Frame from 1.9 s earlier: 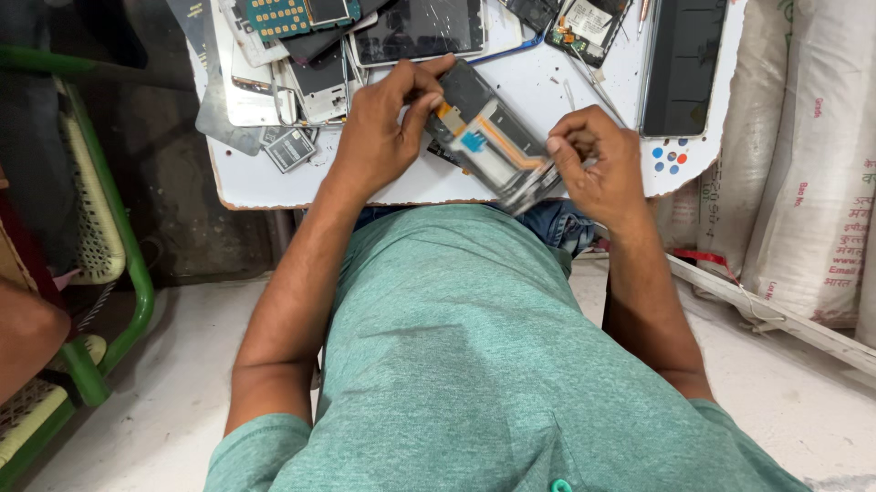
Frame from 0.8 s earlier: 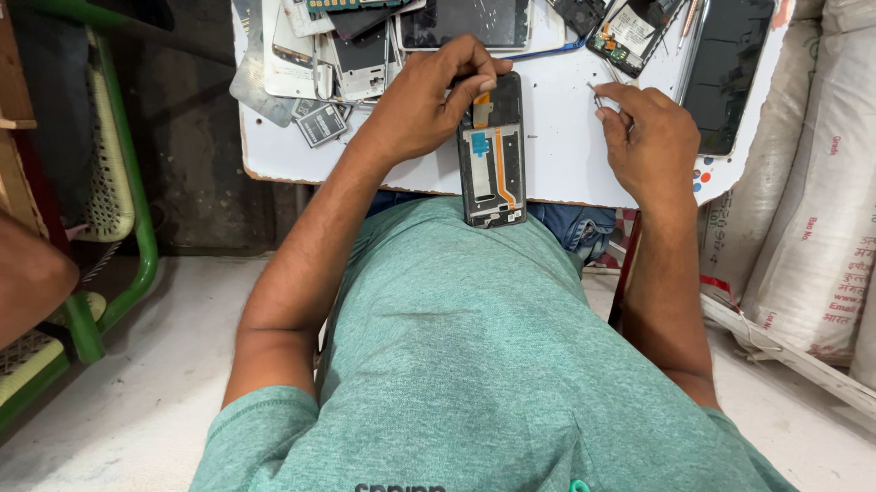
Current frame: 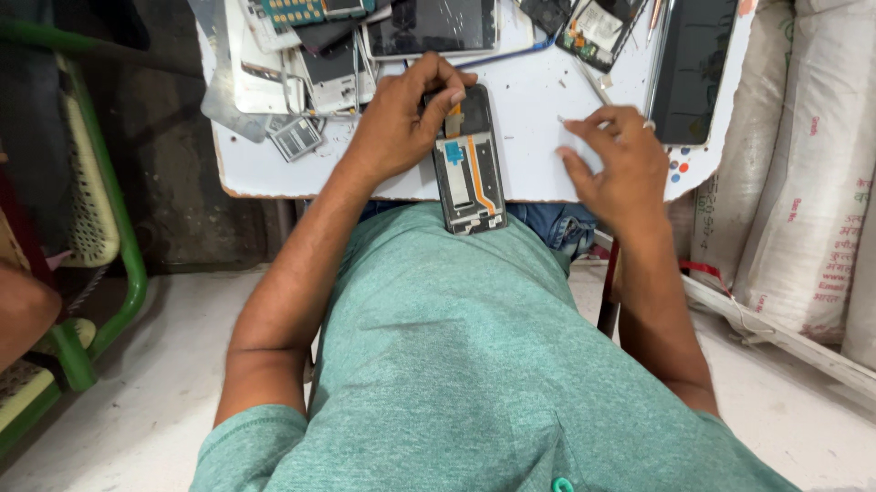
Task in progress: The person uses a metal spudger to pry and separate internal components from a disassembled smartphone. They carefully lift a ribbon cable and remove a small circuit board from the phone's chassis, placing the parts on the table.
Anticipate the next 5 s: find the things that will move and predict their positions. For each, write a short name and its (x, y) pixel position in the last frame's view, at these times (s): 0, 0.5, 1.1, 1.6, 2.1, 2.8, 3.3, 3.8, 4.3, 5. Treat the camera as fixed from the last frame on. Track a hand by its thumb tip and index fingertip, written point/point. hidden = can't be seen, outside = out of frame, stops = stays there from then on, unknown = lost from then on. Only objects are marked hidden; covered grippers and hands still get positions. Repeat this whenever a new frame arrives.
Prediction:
black phone chassis with orange ribbon cable: (468, 159) (469, 159) (471, 165) (470, 161) (466, 159) (477, 158) (480, 153) (477, 158) (478, 158) (460, 132)
metal tweezers: (597, 86) (597, 86) (597, 86) (597, 86) (569, 122) (561, 117) (586, 120) (569, 120) (709, 106) (754, 85)
left hand: (458, 92)/(452, 97) (458, 89)/(451, 87) (458, 97)/(455, 96) (460, 91)/(453, 88) (458, 93)/(453, 93) (462, 86)/(457, 85) (458, 85)/(457, 86) (467, 104)/(464, 92) (465, 103)/(464, 92) (421, 120)/(390, 81)
right hand: (560, 154)/(569, 129) (551, 207)/(552, 193) (565, 155)/(574, 152) (571, 119)/(578, 120) (591, 111)/(595, 97) (581, 118)/(580, 89) (599, 119)/(601, 90) (585, 128)/(576, 96) (690, 102)/(713, 80) (733, 65)/(727, 98)

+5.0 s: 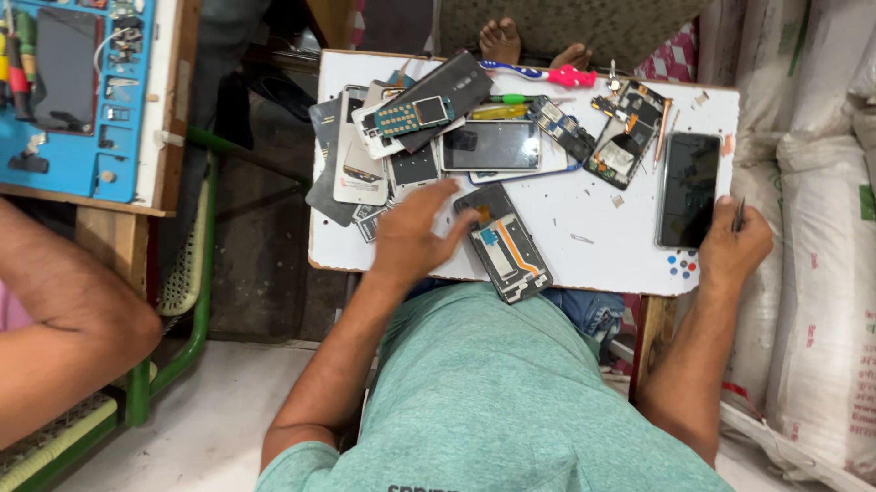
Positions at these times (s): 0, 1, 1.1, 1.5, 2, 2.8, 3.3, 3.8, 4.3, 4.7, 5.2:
metal tweezers: (739, 216) (742, 223) (743, 224) (741, 220) (748, 212) (741, 219) (738, 224) (746, 219) (748, 218) (754, 230) (747, 235)
left hand: (472, 215)/(453, 184) (347, 143)/(320, 135) (350, 145)/(321, 135) (351, 150)/(320, 141) (352, 155)/(323, 147) (353, 156)/(321, 146) (352, 162)/(313, 150) (351, 163)/(315, 149) (351, 155)/(318, 148) (352, 172)/(324, 154) (360, 170)/(328, 152)
right hand: (725, 199)/(723, 224) (720, 210)/(726, 210) (720, 205)/(726, 211) (719, 206)/(724, 209) (723, 200)/(725, 202) (715, 206)/(717, 208) (714, 205)/(716, 207) (720, 208)/(721, 209) (723, 204)/(724, 205) (733, 213)/(736, 213) (719, 221)/(731, 217)

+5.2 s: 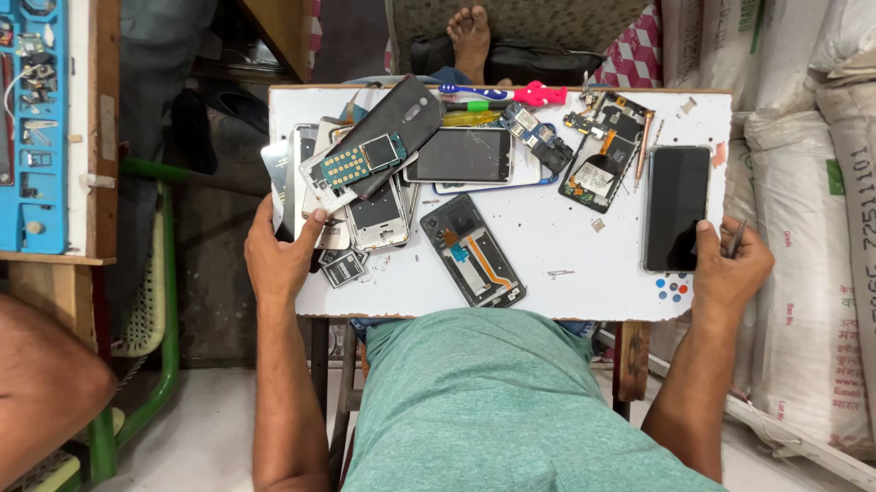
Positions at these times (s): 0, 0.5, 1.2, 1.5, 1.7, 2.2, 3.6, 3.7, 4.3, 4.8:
black phone chassis with orange ribbon cable: (472, 253) (472, 253) (472, 253) (472, 253) (491, 250) (507, 249) (500, 252) stops
metal tweezers: (734, 241) (728, 229) hidden hidden hidden (607, 287) (554, 281) (558, 274) (562, 281) (548, 265)
left hand: (325, 210)/(288, 192) (323, 214)/(281, 196) (322, 218)/(253, 192) (442, 264)/(421, 216) (499, 291)/(472, 215) (521, 281)/(489, 217) (516, 279)/(488, 207) stops
right hand: (704, 225)/(715, 219) (703, 215)/(711, 211) (749, 224)/(747, 214) (783, 261)/(752, 244) (642, 237)/(640, 215) (585, 279)/(581, 262) (530, 261)/(543, 265) (527, 253)/(542, 257) (536, 262)/(547, 265) (526, 247)/(534, 248)

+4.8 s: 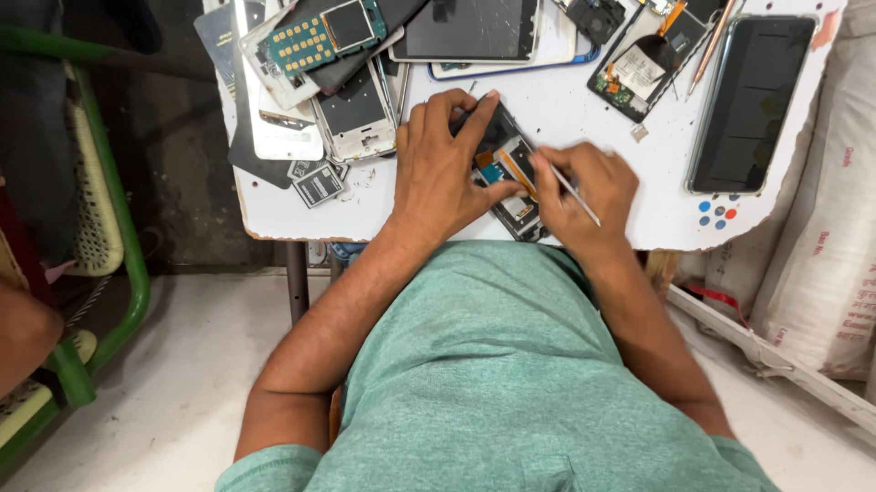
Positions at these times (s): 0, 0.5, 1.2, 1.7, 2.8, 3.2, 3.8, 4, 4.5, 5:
metal tweezers: (564, 182) (555, 175) (557, 176) (554, 153) (558, 139) (572, 183) (553, 149) (567, 179) (571, 131) (626, 150)
left hand: (517, 199)/(490, 98) (518, 202)/(486, 94) (528, 203)/(494, 99) (523, 193)/(493, 96) (524, 200)/(493, 98) (523, 204)/(494, 118) stops
right hand: (538, 159)/(548, 160) (525, 148)/(537, 149) (534, 158)/(547, 155) (525, 129)/(536, 132) (522, 114)/(532, 117) (543, 157)/(554, 158) (523, 128)/(536, 134) (538, 147)/(549, 155) (528, 104)/(534, 112) (585, 130)/(588, 128)

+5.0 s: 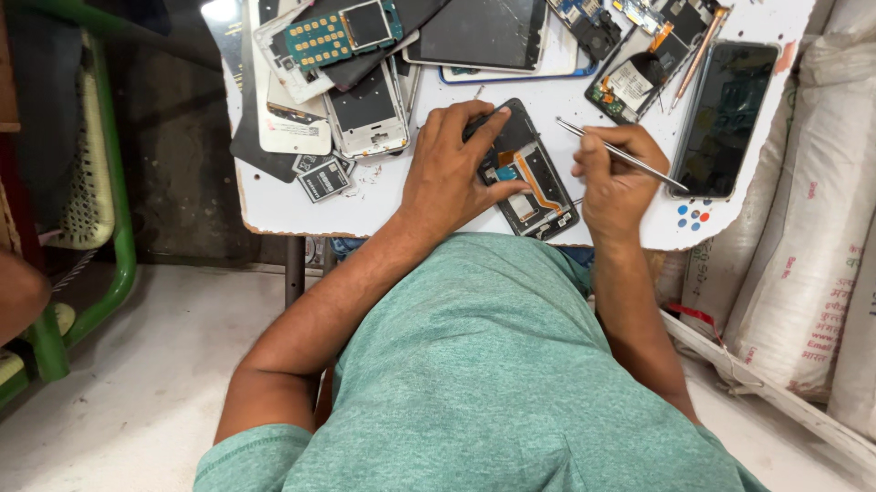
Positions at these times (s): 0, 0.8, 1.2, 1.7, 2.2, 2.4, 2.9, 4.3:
metal tweezers: (621, 154) (622, 205) (672, 211) (642, 226) (604, 210) (595, 204) (590, 201) (581, 191)
left hand: (524, 197)/(503, 112) (532, 194)/(537, 188) (348, 258)/(329, 261) (272, 295)/(256, 257) (441, 245)/(439, 192) (531, 184)/(525, 97) (526, 166)/(515, 107) (520, 160)/(513, 108)
right hand: (585, 134)/(587, 133) (588, 195)/(582, 193) (640, 186)/(645, 181) (612, 202)/(619, 195) (577, 188)/(589, 178) (568, 186)/(579, 177) (566, 180)/(574, 179) (558, 161)/(563, 159)

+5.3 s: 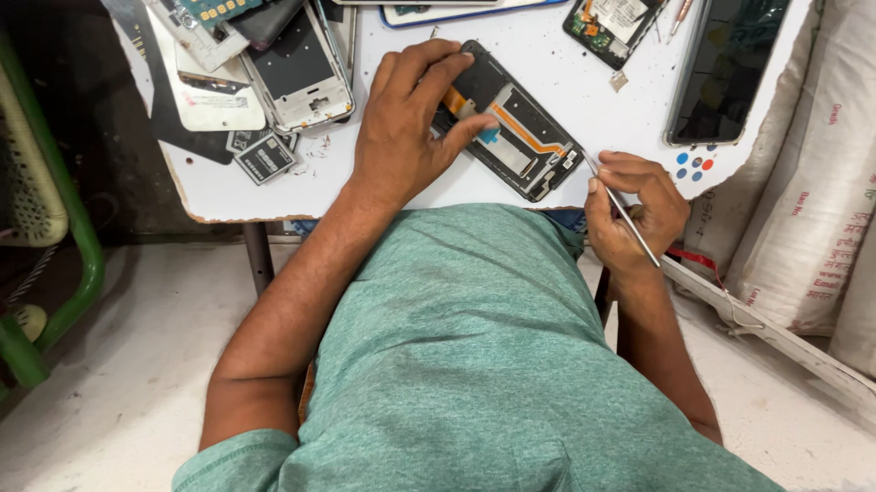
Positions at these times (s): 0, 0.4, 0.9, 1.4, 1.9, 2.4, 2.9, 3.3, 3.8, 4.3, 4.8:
black phone chassis with orange ribbon cable: (509, 122) (505, 123) (505, 124) (498, 121) (497, 124) (493, 124) (491, 127) (489, 125) (485, 122) (486, 134) (489, 132)
metal tweezers: (623, 212) (630, 207) (612, 196) (572, 188) (582, 177) (565, 155) (552, 132) (554, 137) (554, 148) (551, 159) (549, 119)
left hand: (494, 126)/(465, 60) (468, 98)/(456, 66) (471, 106)/(446, 103) (475, 100)/(450, 69) (479, 110)/(464, 65) (475, 113)/(469, 68) (475, 114)/(469, 67) (470, 112)/(469, 72) (468, 113)/(468, 82) stops
right hand: (594, 176)/(602, 178) (607, 177)/(616, 174) (549, 194)/(587, 164) (514, 198)/(553, 169) (565, 160)/(570, 136) (539, 135)/(548, 126) (525, 108)/(529, 104) (523, 111)/(528, 108) (524, 120)/(531, 121) (520, 128)/(528, 130) (499, 82)/(505, 70)

